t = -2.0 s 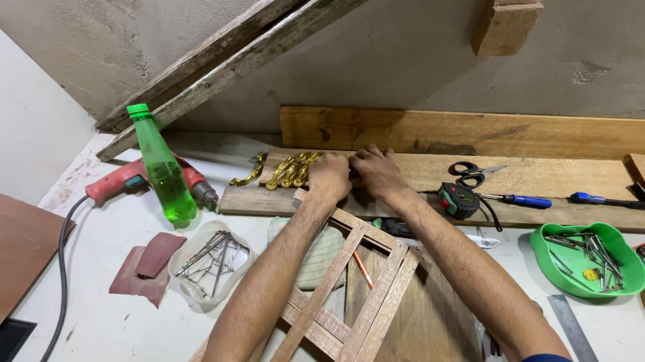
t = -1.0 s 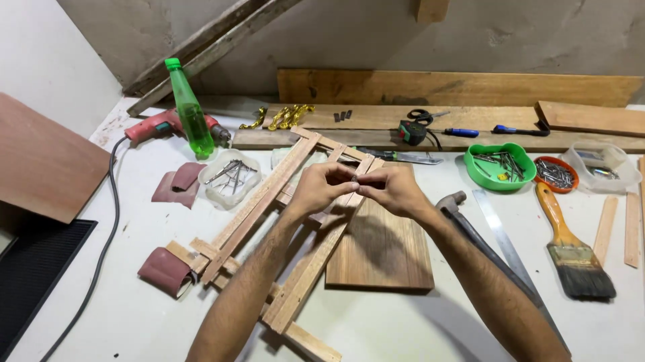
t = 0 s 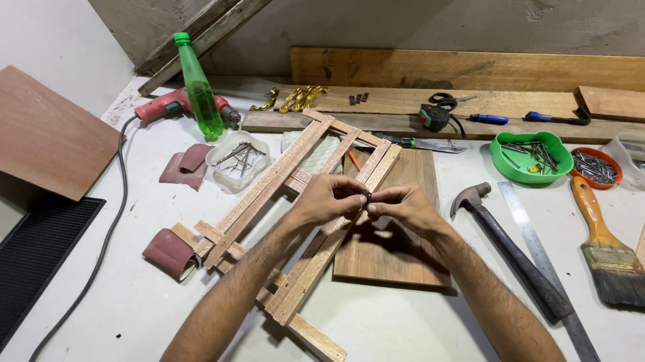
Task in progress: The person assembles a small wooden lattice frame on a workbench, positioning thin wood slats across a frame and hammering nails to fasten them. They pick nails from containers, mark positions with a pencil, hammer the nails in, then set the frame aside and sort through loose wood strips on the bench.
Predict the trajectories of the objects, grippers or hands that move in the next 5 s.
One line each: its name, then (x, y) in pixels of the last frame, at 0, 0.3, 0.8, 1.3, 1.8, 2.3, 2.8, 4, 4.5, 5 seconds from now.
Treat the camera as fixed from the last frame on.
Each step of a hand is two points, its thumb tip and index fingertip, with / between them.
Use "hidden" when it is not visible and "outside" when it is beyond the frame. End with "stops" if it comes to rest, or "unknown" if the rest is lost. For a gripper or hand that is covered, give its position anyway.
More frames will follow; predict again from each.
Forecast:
small metal hinge: (367, 200) (374, 192) (386, 181) (387, 171) stops
left hand: (362, 201)/(366, 193) (368, 190)/(373, 185) (384, 183)/(386, 175) (377, 166)/(384, 161) (387, 169)/(381, 157) (385, 170)/(379, 159) (385, 171)/(379, 161) (383, 174)/(376, 166) (382, 172)/(376, 158) (380, 164)/(383, 161)
right hand: (373, 210)/(368, 202) (381, 199)/(376, 192) (395, 185)/(391, 178) (394, 171)/(392, 165) (397, 164)/(397, 156) (396, 166)/(394, 161) (395, 165)/(394, 162) (393, 167)/(397, 164) (394, 168)/(396, 160) (403, 170)/(397, 161)

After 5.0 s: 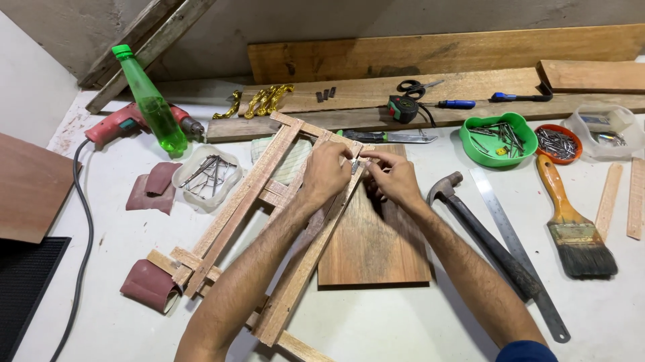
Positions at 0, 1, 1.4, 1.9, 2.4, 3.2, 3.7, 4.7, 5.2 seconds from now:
claw hammer with black handle: (479, 232) (479, 232) (479, 232) (479, 232) (479, 232) (479, 232) (472, 233) (412, 196) (413, 197)
wooden lattice frame: (267, 223) (245, 198) (245, 198) (245, 198) (245, 198) (245, 198) (245, 198) (265, 225) (265, 225)
small steel nail: hidden hidden hidden hidden (578, 153) (490, 169) (425, 181) (358, 158) (360, 160)
left hand: (345, 161)/(348, 158) (544, 174)/(544, 168) (563, 159)/(563, 153) (559, 161)/(558, 154) (567, 158)/(566, 149) (515, 153)/(512, 146) (426, 183)/(425, 178) (357, 159)/(356, 153) (360, 163)/(357, 158)
right hand: (368, 165)/(361, 156) (584, 172)/(579, 166) (570, 160)/(567, 155) (575, 162)/(573, 157) (584, 155)/(578, 152) (505, 192)/(508, 189) (448, 216)/(460, 207) (382, 173)/(387, 172) (384, 172)/(388, 168)

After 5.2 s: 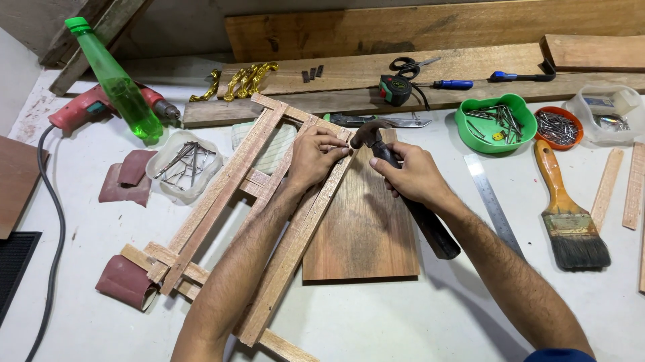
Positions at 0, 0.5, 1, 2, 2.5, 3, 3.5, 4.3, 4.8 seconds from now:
claw hammer with black handle: (403, 188) (402, 188) (401, 180) (403, 184) (403, 183) (399, 186) (398, 182) (409, 188) (439, 221)
left hand: (347, 151)/(345, 145) (346, 153)/(344, 144) (346, 152)/(343, 144) (343, 153)/(341, 145) (336, 160)/(324, 137) (336, 161)/(326, 139) (335, 161)/(325, 139) (337, 158)/(327, 139) (334, 155)/(324, 137)
right hand: (372, 161)/(377, 157) (365, 159)/(374, 159) (365, 147)/(373, 144) (366, 155)/(375, 161) (366, 151)/(372, 147) (363, 158)/(371, 159) (364, 152)/(372, 153) (374, 159)/(380, 141) (393, 215)/(399, 198)

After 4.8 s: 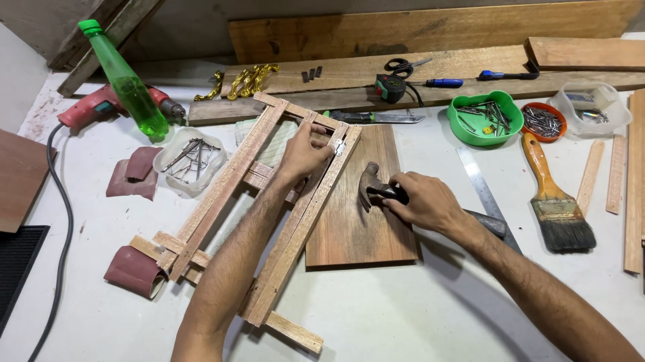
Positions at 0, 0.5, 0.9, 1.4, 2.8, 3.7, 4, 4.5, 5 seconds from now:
claw hammer with black handle: (431, 208) (415, 164) (406, 169) (407, 169) (406, 168) (404, 169) (406, 170) (418, 198) (408, 207)
wooden lattice frame: (256, 204) (252, 204) (253, 207) (251, 207) (252, 206) (251, 204) (252, 203) (254, 205) (243, 196)
left hand: (332, 149)/(321, 132) (332, 153)/(333, 149) (332, 155)/(333, 155) (334, 157)/(334, 154) (338, 157)/(335, 156) (337, 155)/(335, 153) (337, 152)/(335, 148) (325, 144)/(318, 130) (386, 159)/(385, 152)
right hand: (388, 203)/(393, 188) (371, 153)/(374, 140) (363, 168)/(365, 150) (362, 168)/(366, 153) (360, 161)/(369, 146) (362, 155)/(371, 144) (375, 154)/(379, 142) (378, 204)/(382, 186) (391, 199)/(395, 184)

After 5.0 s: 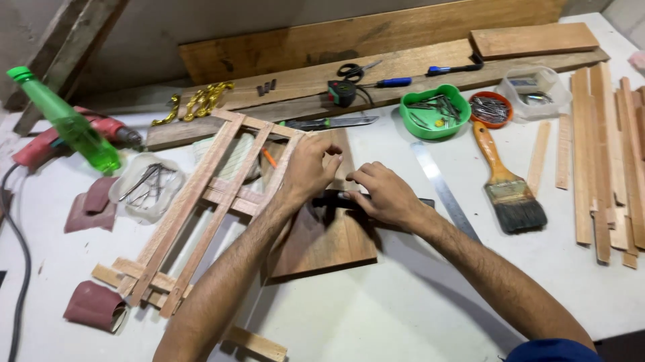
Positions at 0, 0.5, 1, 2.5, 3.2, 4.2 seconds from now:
claw hammer with black handle: (369, 201) (364, 202) (364, 202) (364, 202) (367, 202) (346, 182)
small steel nail: hidden hidden hidden (409, 138) (290, 153) (293, 150)
left hand: (339, 158)/(338, 152) (441, 145)/(438, 141) (480, 121)/(481, 113) (407, 140)/(404, 137) (289, 156)/(288, 153) (292, 157)/(291, 153)
right hand: (349, 196)/(351, 181) (490, 138)/(488, 135) (492, 122)/(490, 118) (413, 138)/(406, 144) (347, 210)/(350, 195) (341, 167)/(338, 185)

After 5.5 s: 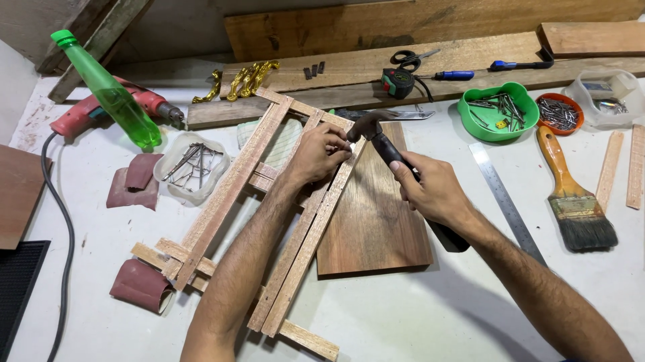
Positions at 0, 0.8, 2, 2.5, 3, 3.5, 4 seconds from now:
left hand: (350, 154)/(349, 151) (350, 155)/(349, 150) (344, 166)/(343, 149) stops
right hand: (394, 165)/(391, 171) (395, 169)/(393, 171) (392, 174)/(389, 177) (398, 168)/(392, 171) (393, 175)/(389, 170) (402, 160)/(397, 177) (403, 154)/(398, 172)

